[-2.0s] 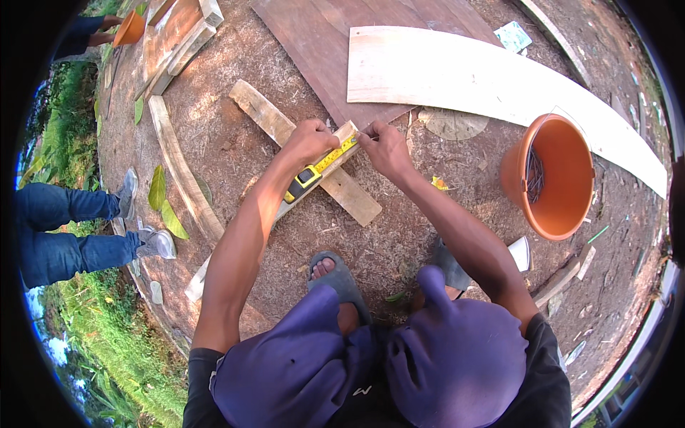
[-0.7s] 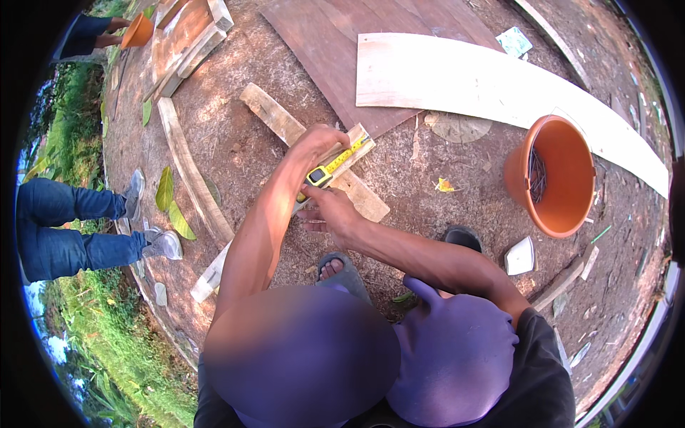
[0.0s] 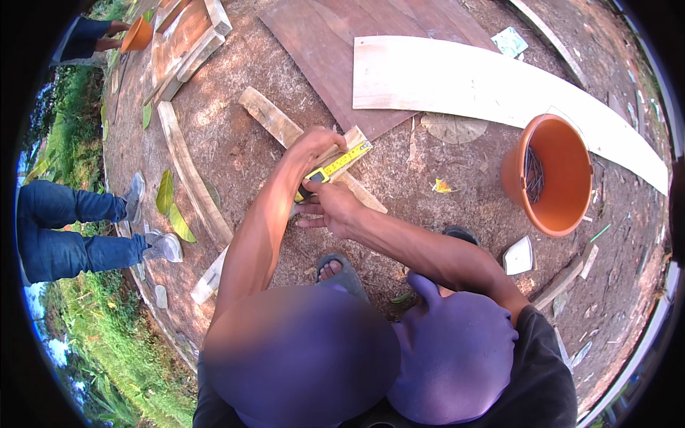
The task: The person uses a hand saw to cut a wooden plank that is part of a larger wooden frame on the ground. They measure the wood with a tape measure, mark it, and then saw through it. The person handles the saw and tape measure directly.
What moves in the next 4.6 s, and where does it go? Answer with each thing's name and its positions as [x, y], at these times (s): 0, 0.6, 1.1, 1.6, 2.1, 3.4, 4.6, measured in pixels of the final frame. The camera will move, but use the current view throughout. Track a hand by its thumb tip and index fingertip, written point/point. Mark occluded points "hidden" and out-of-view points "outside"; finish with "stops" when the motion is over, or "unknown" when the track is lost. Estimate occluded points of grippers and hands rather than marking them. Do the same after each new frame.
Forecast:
yellow and black tape measure: [314, 181] [318, 179] [340, 182] [441, 149] [446, 145] stops
long pale wooden plank: [293, 209] [296, 205] [258, 228] [280, 219] [280, 232] [272, 236] [272, 218]
hand saw with wooden handle: hidden hidden hidden outside outside outside [385, 173]
left hand: [347, 147]/[344, 148] [348, 147]/[345, 147] [347, 149]/[342, 149] [362, 152]/[349, 146] [375, 157]/[359, 150] [370, 162]/[357, 149] [352, 148]/[331, 130]
right hand: [306, 182]/[301, 188] [310, 175]/[313, 185] [351, 185]/[359, 172] [445, 137]/[454, 117] outside outside [431, 241]/[431, 212]

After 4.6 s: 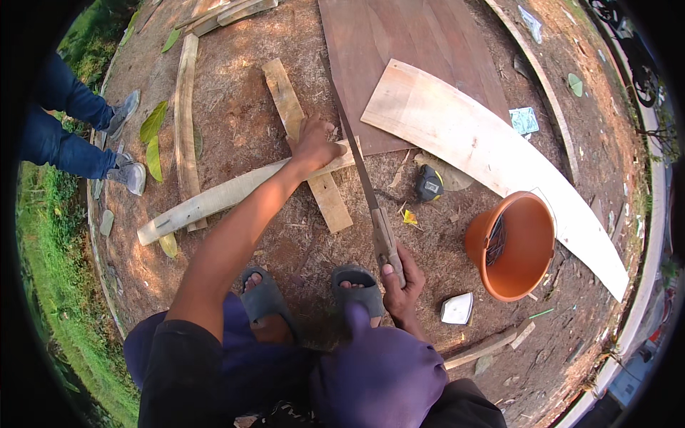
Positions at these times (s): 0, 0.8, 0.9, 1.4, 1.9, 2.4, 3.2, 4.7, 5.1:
hand saw with wooden handle: [366, 186] [357, 208] [357, 206] [357, 204] [356, 204] [359, 207] [364, 221] [356, 192] [369, 221]
left hand: [342, 152]/[329, 128] [333, 153]/[314, 143] [333, 153]/[315, 145] [332, 153]/[315, 144] [336, 154]/[316, 145] stops
right hand: [386, 263]/[394, 237] [369, 271]/[373, 249] [370, 269]/[375, 248] [370, 262]/[374, 244] [369, 264]/[373, 245] [374, 265]/[377, 248] [378, 275]/[382, 257] [372, 254]/[375, 237] [384, 276]/[388, 257]

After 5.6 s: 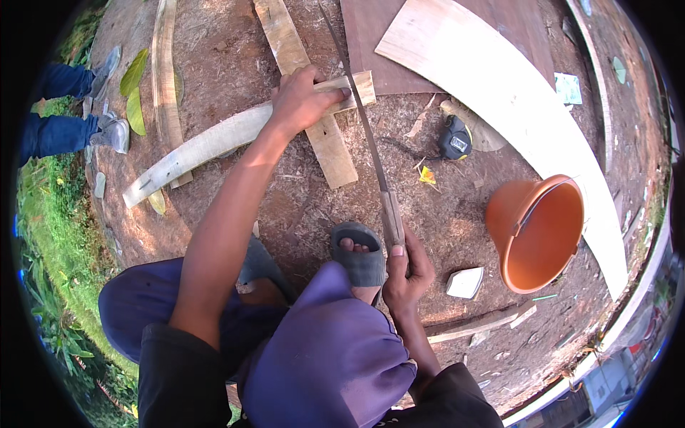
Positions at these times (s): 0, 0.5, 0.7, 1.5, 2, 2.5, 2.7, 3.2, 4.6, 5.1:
hand saw with wooden handle: [379, 171] [375, 184] [370, 168] [372, 159] [373, 180] [367, 144] [365, 137] [368, 157] [367, 147] [357, 114]
left hand: [347, 96]/[321, 83] [350, 98]/[322, 88] [347, 96]/[321, 85] [348, 98]/[321, 86] [350, 96]/[322, 84] [346, 102]/[320, 80] [341, 119]/[324, 79] [339, 113]/[319, 83] [343, 113]/[319, 84] [339, 106]/[317, 77]
right hand: [394, 247]/[402, 222] [387, 256]/[396, 232] [384, 251]/[390, 229] [386, 245]/[394, 220] [384, 244]/[388, 223] [381, 217]/[387, 197] [378, 215]/[382, 194] [383, 233]/[389, 210] [381, 227]/[384, 207] [372, 203]/[381, 180]

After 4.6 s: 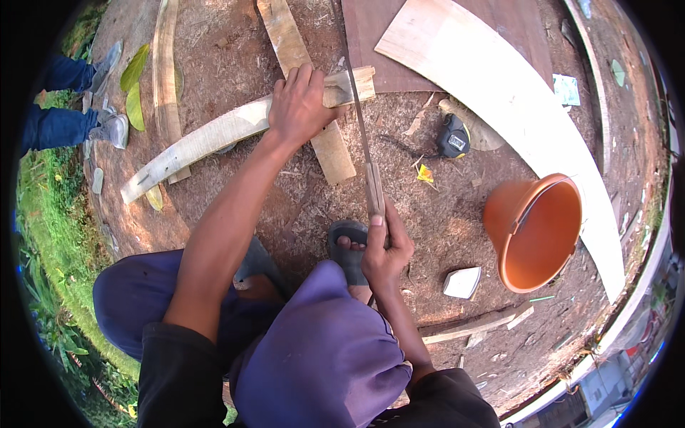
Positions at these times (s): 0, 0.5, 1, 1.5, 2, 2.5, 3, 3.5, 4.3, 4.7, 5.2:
hand saw with wooden handle: [365, 143] [356, 111] [372, 173] [376, 196] [369, 137] [355, 104] [369, 147] [380, 196] [377, 197] [376, 187] [382, 203]
right hand: [378, 224]/[382, 204] [369, 200]/[379, 177] [385, 240]/[389, 216] [390, 255]/[398, 229] [381, 211]/[389, 188] [378, 193]/[382, 171] [386, 230]/[393, 206] [391, 249]/[396, 224] [388, 251]/[398, 225] [389, 247]/[395, 223] [394, 264]/[402, 238]

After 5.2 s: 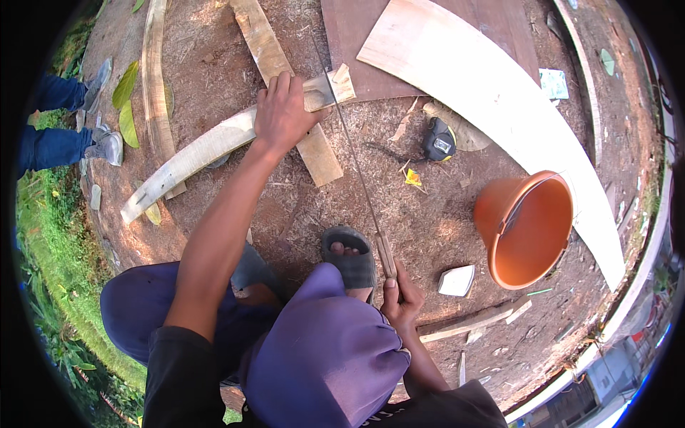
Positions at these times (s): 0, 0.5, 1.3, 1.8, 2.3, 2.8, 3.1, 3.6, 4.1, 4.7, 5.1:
hand saw with wooden handle: [370, 207] [362, 173] [366, 177] [345, 117] [342, 111] [363, 172] [339, 106] [362, 169] [374, 210] [341, 107] [341, 110]
right hand: [385, 264]/[392, 239] [379, 240]/[385, 214] [381, 242]/[387, 219] [371, 204]/[377, 182] [369, 194]/[374, 172] [382, 229]/[387, 206] [365, 185]/[370, 163] [380, 232]/[385, 209] [390, 250]/[394, 225] [367, 188]/[371, 167] [367, 195]/[372, 176]

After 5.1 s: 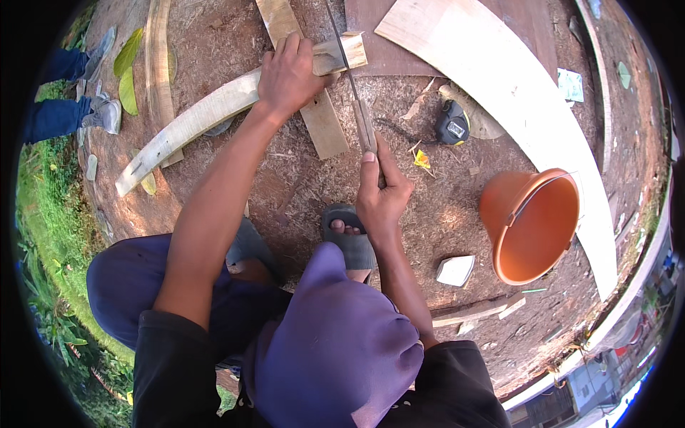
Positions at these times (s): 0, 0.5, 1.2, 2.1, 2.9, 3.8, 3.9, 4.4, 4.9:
long pale wooden plank: [230, 100] [230, 101] [226, 101] [228, 99] [224, 105] [211, 102] [215, 101] stops
hand saw with wooden handle: [352, 83] [363, 127] [355, 91] [351, 75] [358, 113] [343, 64] [361, 101] [371, 136] [396, 195]
left hand: [333, 79]/[309, 52] [333, 81]/[307, 53] [333, 77]/[309, 49] [331, 78]/[308, 51] [333, 81]/[309, 51] [331, 54]/[287, 48] stops
right hand: [374, 174]/[380, 155] [382, 206]/[388, 183] [377, 181]/[384, 159] [374, 163]/[380, 141] [379, 196]/[388, 171] [372, 153]/[381, 129] [386, 193]/[394, 169] [396, 224]/[405, 198] [419, 284]/[428, 258]

